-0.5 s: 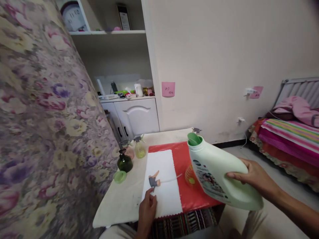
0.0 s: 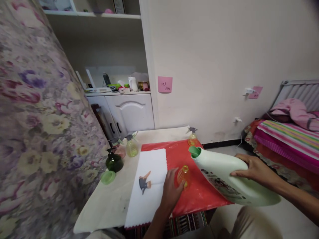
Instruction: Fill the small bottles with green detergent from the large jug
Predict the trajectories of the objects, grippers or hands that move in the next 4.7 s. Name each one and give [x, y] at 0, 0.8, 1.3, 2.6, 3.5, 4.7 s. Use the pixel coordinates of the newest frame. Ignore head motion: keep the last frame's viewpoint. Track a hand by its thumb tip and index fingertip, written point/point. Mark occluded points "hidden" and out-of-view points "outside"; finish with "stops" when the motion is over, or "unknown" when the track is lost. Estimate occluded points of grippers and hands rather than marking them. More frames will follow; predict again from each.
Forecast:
left hand: [181, 181]/[180, 169] [189, 171]/[188, 164] [189, 172]/[189, 166] [190, 171]/[191, 166] stops
right hand: [231, 172]/[235, 170] [228, 175]/[217, 159] [226, 175]/[216, 159] [226, 172]/[215, 160] unknown

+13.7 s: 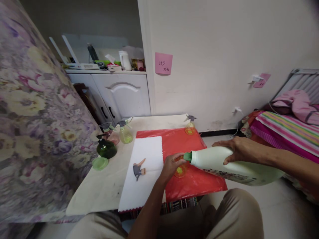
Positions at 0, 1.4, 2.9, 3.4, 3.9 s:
large pale green detergent jug: [233, 165] [233, 165] [234, 166] [235, 167] [232, 172]

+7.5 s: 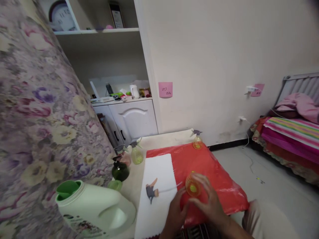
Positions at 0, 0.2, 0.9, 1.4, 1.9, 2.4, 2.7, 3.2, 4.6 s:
gray and peach spray head with tube: [152, 192] [152, 192] [153, 188] [152, 188] [152, 184] [155, 167] [162, 150] [185, 145] [194, 166]
left hand: [189, 203]/[186, 190] [189, 202]/[188, 190] [158, 199]/[160, 189] [157, 192]/[158, 192] [157, 190]/[154, 184] [163, 175]/[157, 171] [171, 159]/[165, 152] [188, 158]/[188, 149] [189, 181]/[194, 171]
right hand: [190, 199]/[191, 178] [202, 192]/[202, 171] [198, 198]/[196, 175] [196, 196]/[194, 174] [197, 194]/[194, 174] [197, 194]/[194, 174] [197, 194]/[194, 174] [196, 194]/[194, 174] [209, 172]/[204, 169]

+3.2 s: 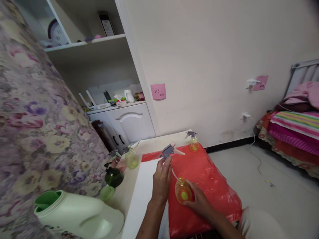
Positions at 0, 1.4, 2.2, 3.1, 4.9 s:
gray and peach spray head with tube: [168, 152] [182, 174] [179, 176] [182, 178] [179, 175]
left hand: [170, 166]/[172, 157] [177, 189]/[183, 178] [180, 185]/[176, 178] [181, 184]/[182, 177] [180, 187]/[178, 179]
right hand: [186, 203]/[185, 181] [195, 181]/[191, 177] [193, 183]/[190, 179] [181, 183]/[178, 177] [179, 184]/[181, 176]

